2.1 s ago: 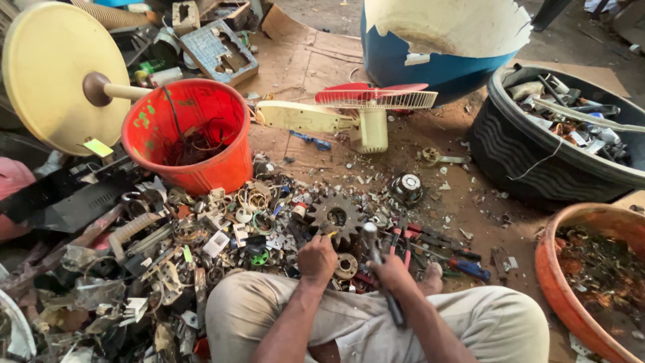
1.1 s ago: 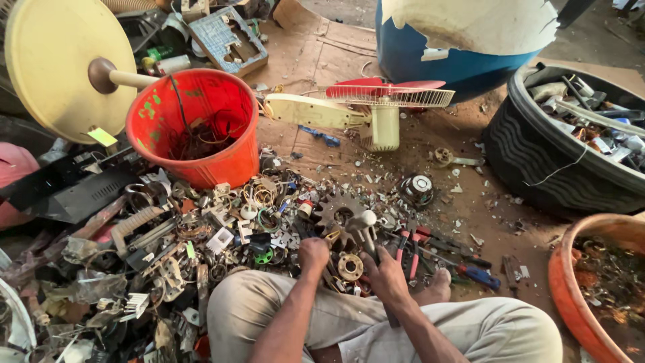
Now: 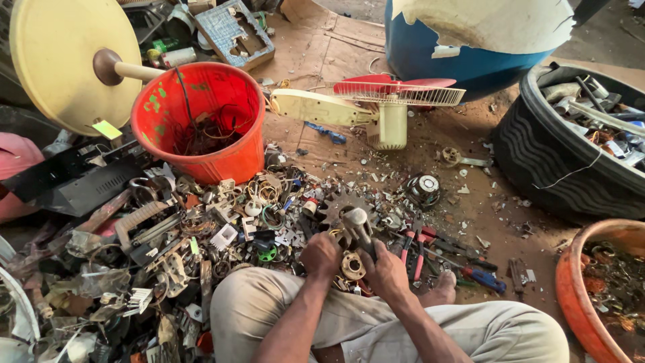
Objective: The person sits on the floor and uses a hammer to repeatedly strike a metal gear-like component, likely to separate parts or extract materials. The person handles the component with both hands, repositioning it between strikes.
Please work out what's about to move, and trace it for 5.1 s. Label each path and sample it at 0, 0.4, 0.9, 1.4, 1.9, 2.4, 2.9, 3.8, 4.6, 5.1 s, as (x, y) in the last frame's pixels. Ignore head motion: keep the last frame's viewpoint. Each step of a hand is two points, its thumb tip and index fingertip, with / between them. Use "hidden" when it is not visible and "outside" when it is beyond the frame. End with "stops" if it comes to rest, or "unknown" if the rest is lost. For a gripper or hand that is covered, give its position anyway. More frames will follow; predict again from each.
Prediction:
metal hammer with black grip: (370, 252) (370, 252) (368, 254) (371, 253) (366, 254) (366, 255) (378, 270) (380, 282) stops
thin yellow wire: (334, 234) (330, 234) (331, 236) (330, 234) (330, 234) (331, 234) (334, 228) (374, 273) (343, 238) (348, 227)
left hand: (330, 235)/(329, 242) (328, 235)/(327, 244) (324, 235)/(323, 243) (327, 232)/(325, 244) (329, 233)/(327, 239) (330, 231)/(327, 237) (331, 229)/(328, 236) (372, 274)/(374, 277) (335, 236)/(336, 247) (333, 228)/(338, 242)
right hand: (362, 253)/(371, 246) (360, 253)/(371, 243) (360, 257)/(371, 247) (363, 255)/(374, 243) (360, 256)/(370, 245) (360, 255)/(369, 245) (370, 257)/(369, 264) (389, 285)/(387, 289) (501, 297)/(487, 295) (392, 293)/(401, 259)

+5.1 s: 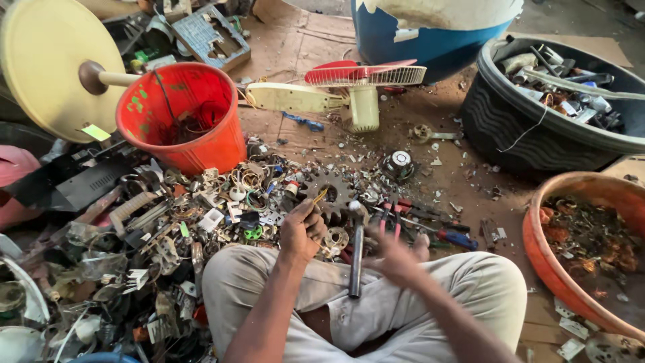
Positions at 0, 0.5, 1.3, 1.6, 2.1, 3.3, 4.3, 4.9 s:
metal hammer with black grip: (357, 247) (357, 247) (357, 247) (357, 247) (357, 247) (358, 247) (361, 223) (357, 227)
thin yellow wire: (319, 198) (259, 205) (143, 142) hidden hidden hidden hidden hidden
yellow wire with white connector: hidden (352, 267) (382, 235) (371, 228) (365, 234) (325, 213) (320, 210) (320, 211)
left hand: (306, 200)/(311, 212) (254, 213)/(263, 216) (147, 156)/(158, 155) (183, 116)/(177, 117) (325, 216)/(324, 210) (322, 222)/(319, 226) (317, 214)/(318, 218) (316, 217)/(316, 222)
right hand: (369, 259)/(376, 228) (361, 256)/(355, 272) (389, 231)/(386, 235) (379, 226)/(371, 228) (375, 228)/(363, 234) (360, 236)/(364, 237) (354, 231)/(359, 220) (347, 226)/(355, 209)

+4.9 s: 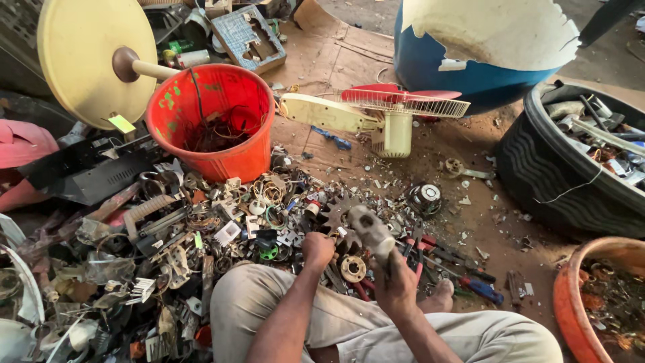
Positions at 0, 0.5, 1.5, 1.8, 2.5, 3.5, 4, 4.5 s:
metal hammer with black grip: (386, 265) (377, 258) (373, 257) (376, 255) (389, 254) (366, 248) (371, 242) (374, 241)
right hand: (374, 261)/(384, 243) (369, 265)/(379, 244) (366, 263)/(376, 241) (372, 262)/(380, 244) (377, 259)/(385, 241) (360, 257)/(370, 236) (365, 256)/(376, 234) (369, 252)/(378, 235)

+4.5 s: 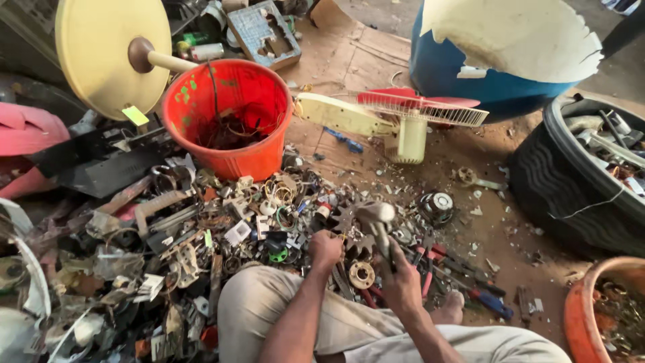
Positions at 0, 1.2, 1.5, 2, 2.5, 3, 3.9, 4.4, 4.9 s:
metal hammer with black grip: (386, 250) (395, 255) (374, 255) (382, 255) (371, 259) (371, 263) (386, 286) (391, 288) (391, 288)
yellow wire with white connector: (341, 237) (340, 236) (337, 238) (340, 234) (339, 233) (341, 235) (342, 244) (344, 241) (383, 269)
left hand: (339, 240)/(340, 241) (336, 239)/(336, 240) (336, 238)/(330, 237) (334, 236)/(336, 236) (335, 237)/(336, 235) (336, 239)/(337, 233) (339, 245)/(336, 243) (340, 241)/(337, 239) (380, 271)/(377, 267)
right hand: (380, 261)/(389, 244) (381, 255)/(391, 232) (369, 262)/(376, 242) (377, 263)/(386, 244) (371, 268)/(381, 248) (371, 270)/(381, 250) (372, 271)/(378, 268) (354, 240)/(361, 242) (610, 300)/(633, 301)

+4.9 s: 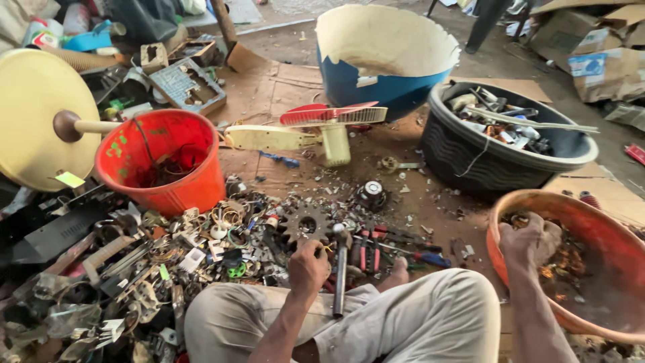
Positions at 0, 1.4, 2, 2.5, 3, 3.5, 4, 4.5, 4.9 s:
yellow wire with white connector: (326, 247) (347, 300) (349, 301) (333, 289) (333, 269) (318, 258) hidden hidden hidden
small brass-colored scrap component: hidden hidden hidden hidden hidden hidden (286, 257) (280, 254) (275, 248)
left hand: (324, 249)/(320, 247) (340, 292)/(343, 287) (345, 293)/(348, 290) (343, 300)/(345, 289) (339, 272)/(342, 267) (318, 264)/(321, 260) (281, 248)/(284, 245) (280, 245)/(284, 242) (270, 241)/(273, 238)
right hand: (495, 218)/(509, 214) (374, 286)/(362, 277) (377, 293)/(363, 278) (500, 244)/(495, 225) (447, 230)/(442, 228) (333, 256)/(328, 254) (346, 214)/(342, 212) (288, 216)/(281, 208) (319, 269)/(318, 263)

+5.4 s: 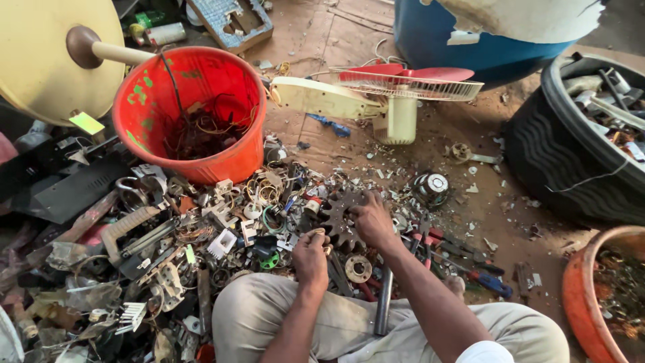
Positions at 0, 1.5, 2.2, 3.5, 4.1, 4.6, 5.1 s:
metal hammer with black grip: (386, 284) (398, 265) (372, 257) (369, 260) (373, 256) (370, 261) (377, 258)
small brass-colored scrap component: (324, 242) (336, 234) (335, 233) stops
left hand: (321, 232)/(324, 230) (342, 233)/(337, 233) (337, 233)/(334, 229) (335, 234)/(331, 228) (338, 235)/(332, 229) (333, 234)/(331, 226) (329, 233)/(327, 228)
right hand: (354, 216)/(349, 211) (385, 271)/(398, 256) (370, 265)/(378, 251) (366, 268)/(373, 251) (369, 266)/(379, 247) (366, 270)/(375, 251) (371, 266)/(381, 249)

